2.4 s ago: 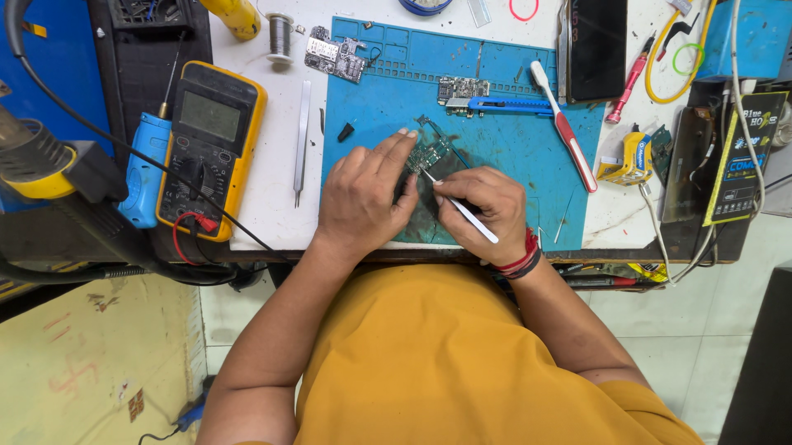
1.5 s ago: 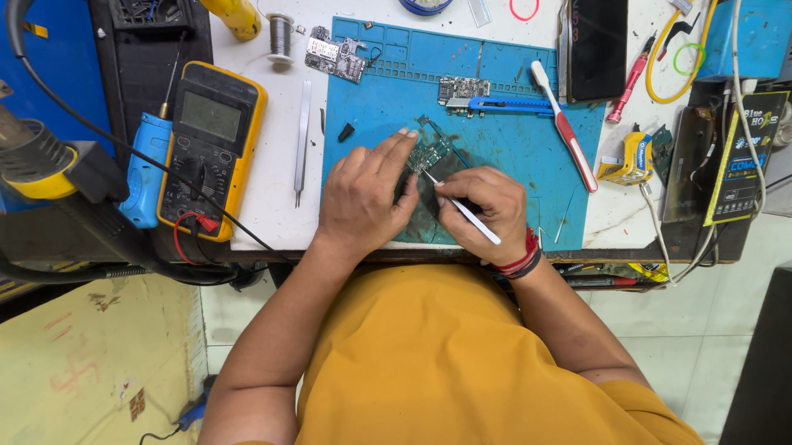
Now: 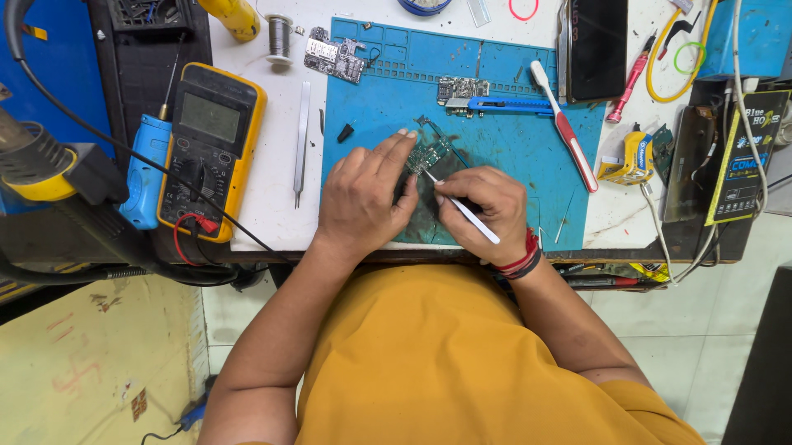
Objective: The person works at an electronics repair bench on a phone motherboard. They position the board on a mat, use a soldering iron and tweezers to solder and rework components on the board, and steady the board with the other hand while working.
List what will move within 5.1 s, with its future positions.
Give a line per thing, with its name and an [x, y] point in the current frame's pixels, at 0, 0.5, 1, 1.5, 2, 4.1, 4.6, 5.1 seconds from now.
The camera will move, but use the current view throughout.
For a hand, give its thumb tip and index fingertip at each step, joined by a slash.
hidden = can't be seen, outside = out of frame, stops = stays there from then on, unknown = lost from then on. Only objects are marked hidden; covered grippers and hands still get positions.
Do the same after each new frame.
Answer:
metal tweezers: [463, 208] [466, 208] [466, 207] [465, 208] [471, 210] [307, 333] [249, 308] [362, 147]
dark gray corded soldering iron: [14, 21] [14, 21] [14, 21] [14, 21] [14, 21] hidden [528, 120] [508, 197]
left hand: [411, 180]/[411, 135] [411, 180]/[411, 134] [411, 179]/[411, 134] [411, 180]/[411, 134] [410, 178]/[411, 133] [338, 313]/[344, 292] [282, 274]/[278, 266] [396, 152]/[390, 145]

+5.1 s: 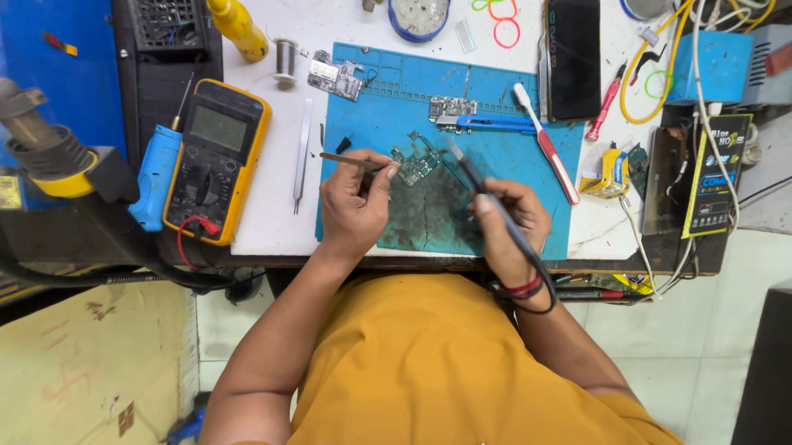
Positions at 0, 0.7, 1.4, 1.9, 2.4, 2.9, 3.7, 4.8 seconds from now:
metal tweezers: [359, 162] [379, 166] stops
dark gray corded soldering iron: [497, 211] [487, 245] [485, 247] [485, 247] [485, 246] [485, 243] [481, 253] [481, 255]
left hand: [391, 167]/[385, 161] [406, 174]/[396, 167] stops
right hand: [484, 204]/[491, 186] [446, 214]/[458, 214] [445, 214]/[457, 214] [445, 216]/[455, 215] [444, 215]/[454, 214] [447, 204]/[457, 194] [442, 212]/[450, 210] [440, 214]/[446, 211]

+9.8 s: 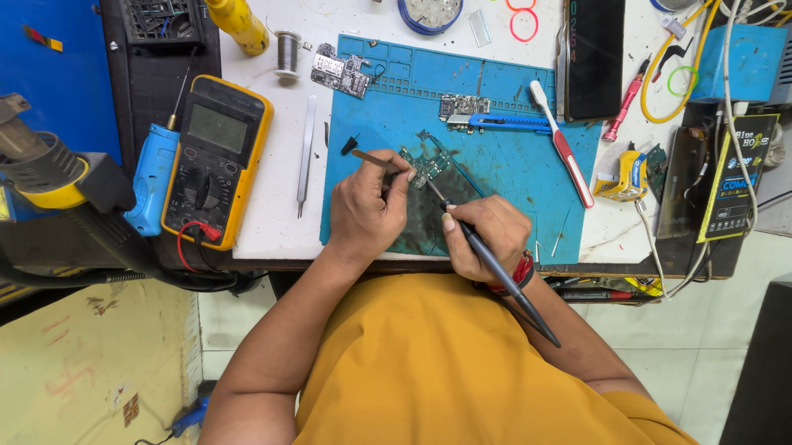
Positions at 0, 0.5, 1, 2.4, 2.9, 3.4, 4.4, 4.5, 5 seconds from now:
green phone motherboard: [429, 166] [429, 166] [429, 166] [429, 166] [429, 166] [429, 166] [429, 166] [429, 166] [409, 158]
metal tweezers: [384, 162] [383, 163] [383, 162] [381, 162] [381, 154] [338, 155] [332, 158] [331, 160] [325, 161]
dark gray corded soldering iron: [488, 257] [489, 256] [489, 256] [489, 254] [472, 229] [633, 268] [558, 417] [622, 354] [442, 194]
left hand: [411, 172]/[402, 165] [411, 172]/[401, 164] [411, 172]/[402, 165] [409, 171]/[400, 163] [408, 164]/[400, 155] [377, 156]/[367, 151] [371, 158]/[359, 152] [370, 161]/[357, 154] [366, 159]/[352, 153]
right hand: [450, 213]/[455, 213] [451, 212]/[457, 211] [451, 213]/[456, 212] [449, 215]/[453, 211] [451, 195]/[458, 178] [598, 266]/[609, 201] [634, 420]/outside [613, 285]/[567, 307] [432, 184]/[421, 148]

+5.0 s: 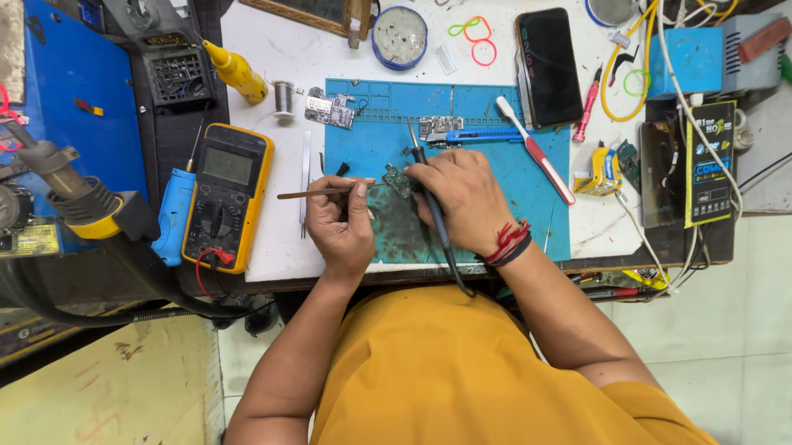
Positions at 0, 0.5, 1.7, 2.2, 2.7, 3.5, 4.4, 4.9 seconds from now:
green phone motherboard: [401, 180] [412, 179] [420, 180] [420, 180] [420, 180] [420, 180] [408, 173] [407, 176]
metal tweezers: [325, 192] [323, 147] [337, 53] [333, 134] [351, 166] [371, 172] [342, 166] [341, 176]
dark gray corded soldering iron: [436, 210] [441, 211] [467, 203] [478, 196] [480, 209] [491, 221] [446, 211] [447, 211]
left hand: [363, 186]/[349, 182] [361, 143]/[358, 131] [369, 36]/[365, 22] [370, 133]/[361, 126] [383, 172]/[375, 164] [396, 177]/[389, 172] [377, 169]/[365, 162] [375, 177]/[364, 172]
right hand: [425, 203]/[410, 170] [421, 201]/[420, 174] [434, 186]/[449, 147] [447, 169]/[463, 139] [448, 182]/[458, 162] [462, 201]/[459, 195] [436, 189]/[425, 171] [430, 190]/[428, 166]

